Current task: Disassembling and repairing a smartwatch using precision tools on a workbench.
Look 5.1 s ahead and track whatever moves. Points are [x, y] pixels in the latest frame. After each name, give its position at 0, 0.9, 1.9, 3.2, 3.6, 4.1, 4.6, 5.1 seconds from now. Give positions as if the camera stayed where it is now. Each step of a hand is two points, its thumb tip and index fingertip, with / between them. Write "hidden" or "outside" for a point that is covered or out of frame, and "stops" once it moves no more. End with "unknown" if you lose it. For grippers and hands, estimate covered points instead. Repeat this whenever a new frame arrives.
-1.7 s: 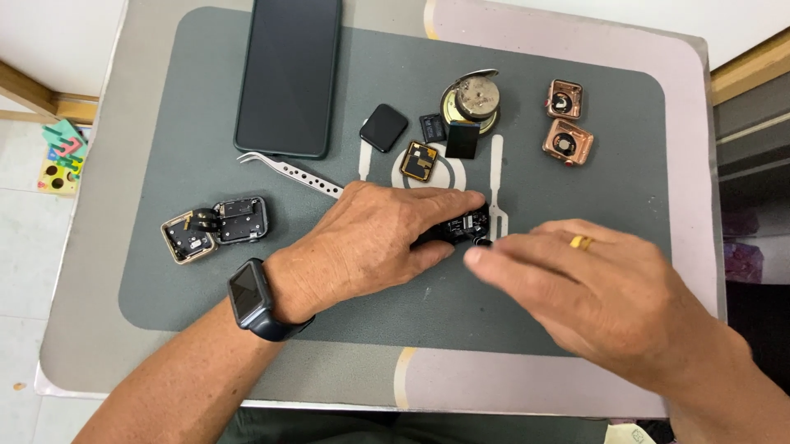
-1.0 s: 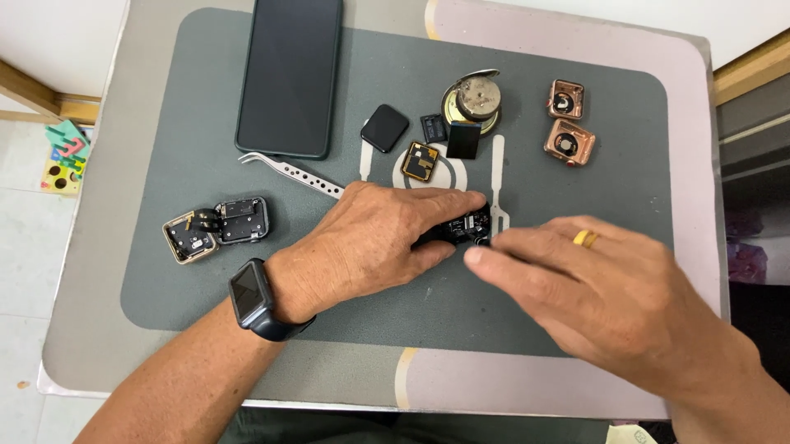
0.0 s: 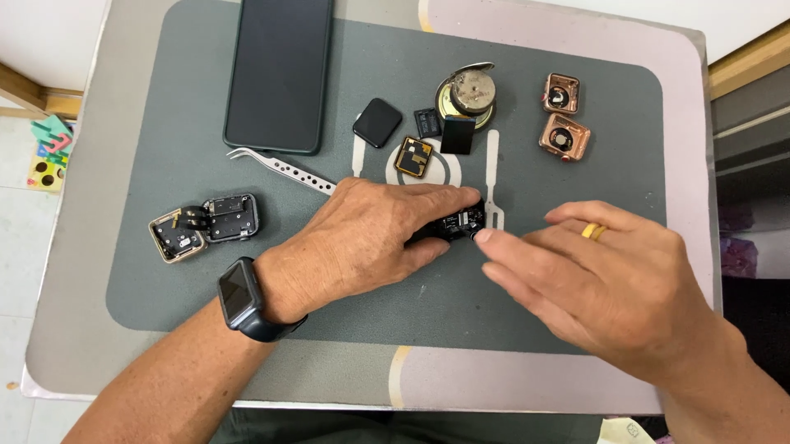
right hand: [488, 257]/[492, 238] [512, 265]/[474, 259] [504, 263]/[476, 251] [496, 250]/[482, 246] [512, 262]/[471, 259] [486, 261]/[490, 248] [507, 259]/[487, 243] [506, 256]/[480, 250]

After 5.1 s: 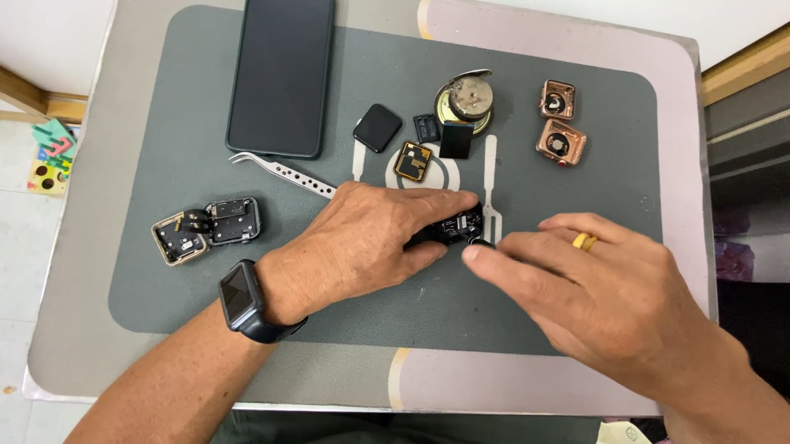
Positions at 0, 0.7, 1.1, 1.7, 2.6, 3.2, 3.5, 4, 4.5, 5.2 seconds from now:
black precision screwdriver: [483, 244] [482, 244] hidden hidden hidden [476, 242] [495, 258] [478, 247] [482, 251] [488, 258]
right hand: [503, 258]/[478, 252] [506, 258]/[474, 252] [520, 249]/[472, 247] [485, 256]/[488, 247] [498, 264]/[477, 251] [487, 256]/[488, 253] [516, 254]/[472, 261] [497, 256]/[477, 257] [489, 265]/[487, 248] [513, 263]/[471, 261]

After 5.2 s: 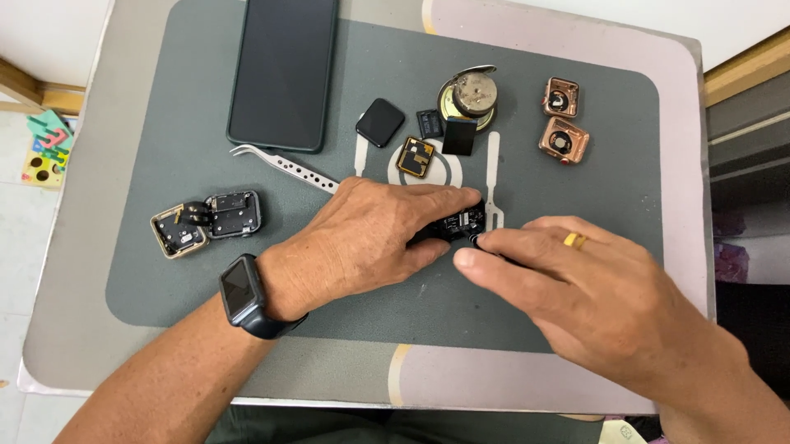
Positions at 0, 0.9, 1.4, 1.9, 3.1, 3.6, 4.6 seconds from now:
right hand: [516, 259]/[475, 256] [490, 252]/[488, 239] [511, 269]/[470, 265] [498, 252]/[496, 230] [518, 247]/[477, 244] [491, 252]/[483, 231] [521, 259]/[477, 260]

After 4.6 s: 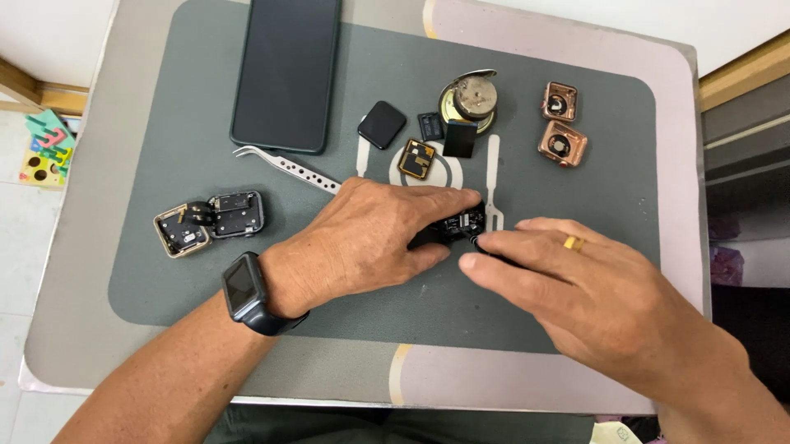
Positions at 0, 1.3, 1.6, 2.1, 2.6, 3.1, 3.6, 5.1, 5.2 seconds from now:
black precision screwdriver: [496, 257] [501, 257] [499, 253] [494, 251] [486, 256] [492, 247] [607, 117] [566, 127] [565, 128]
left hand: [439, 248]/[474, 193] [438, 249]/[474, 190] [437, 247]/[473, 191] [437, 249]/[473, 193] [438, 249]/[474, 193] [440, 244]/[477, 193] [442, 254]/[478, 204] [460, 220]/[458, 185] [461, 221]/[464, 187]
right hand: [520, 260]/[477, 260] [515, 256]/[473, 254] [517, 254]/[474, 251] [503, 261]/[481, 255] [525, 259]/[472, 263] [525, 264]/[498, 260] [593, 114]/[641, 63] [559, 128]/[583, 88] [557, 128]/[579, 91]

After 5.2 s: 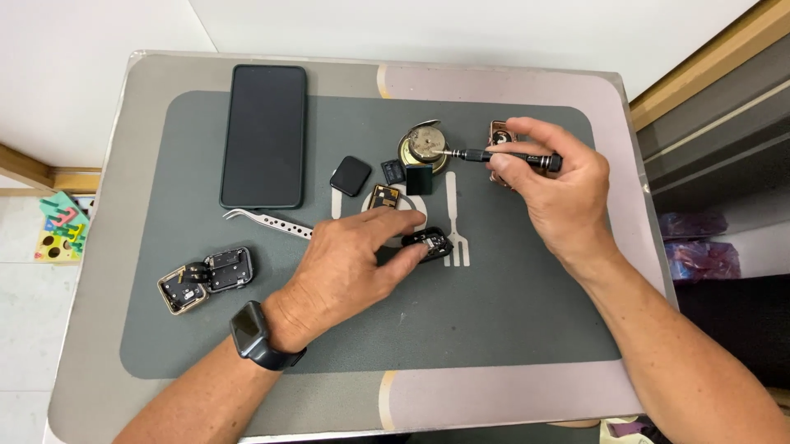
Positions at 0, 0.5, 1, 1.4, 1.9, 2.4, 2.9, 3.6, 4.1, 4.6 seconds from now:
black precision screwdriver: [500, 157] [499, 160] [484, 186] [473, 195] [483, 204] [483, 213] [477, 226] [483, 226] [475, 238] [457, 246]
left hand: [423, 247]/[422, 218] [399, 212]/[402, 193] [419, 223]/[410, 189] [406, 216]/[406, 198] [402, 218]/[402, 201] [399, 217]/[401, 206] [400, 221]/[400, 210] [402, 222]/[403, 209] [395, 223]/[398, 217] [389, 220]/[386, 227]
right hand: [493, 158]/[506, 125] [499, 155]/[508, 124] [492, 177]/[488, 144] [484, 187]/[480, 151] [480, 201]/[489, 157] [474, 213]/[488, 164] [467, 229]/[482, 181] [473, 223]/[494, 180] [459, 243]/[474, 202] [448, 249]/[449, 230]

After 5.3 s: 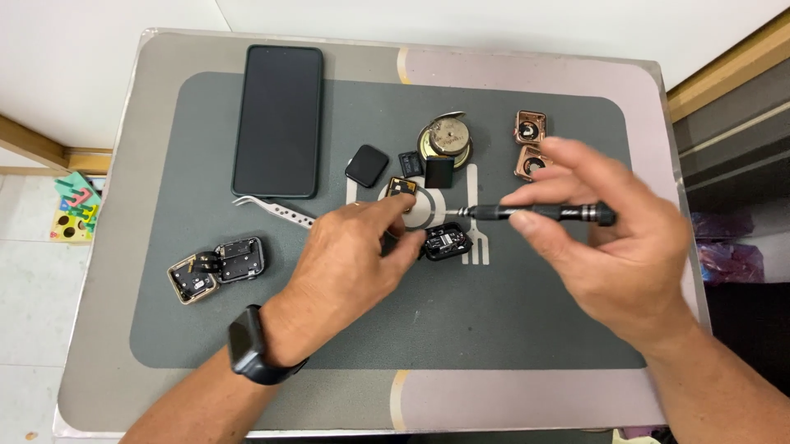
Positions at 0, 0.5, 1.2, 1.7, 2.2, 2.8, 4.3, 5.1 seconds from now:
black precision screwdriver: [531, 213] [548, 240] [524, 262] [487, 260] [512, 256] [495, 247] [489, 242] hidden
opened black smartwatch body: [446, 241] [448, 237] [457, 247] [460, 244] [463, 238] [458, 231] stops
left hand: [417, 235]/[413, 199] [459, 261]/[422, 211] [435, 263]/[446, 219] [436, 265]/[455, 215] [449, 262]/[453, 217] [445, 254]/[445, 213] [442, 256]/[446, 213] [447, 247]/[446, 212]
right hand: [513, 215]/[550, 141] [523, 236]/[565, 186] [512, 253]/[524, 226] [495, 261]/[497, 242] [526, 249]/[523, 236] [506, 248]/[502, 226] [492, 237]/[489, 212] [489, 251]/[469, 237]

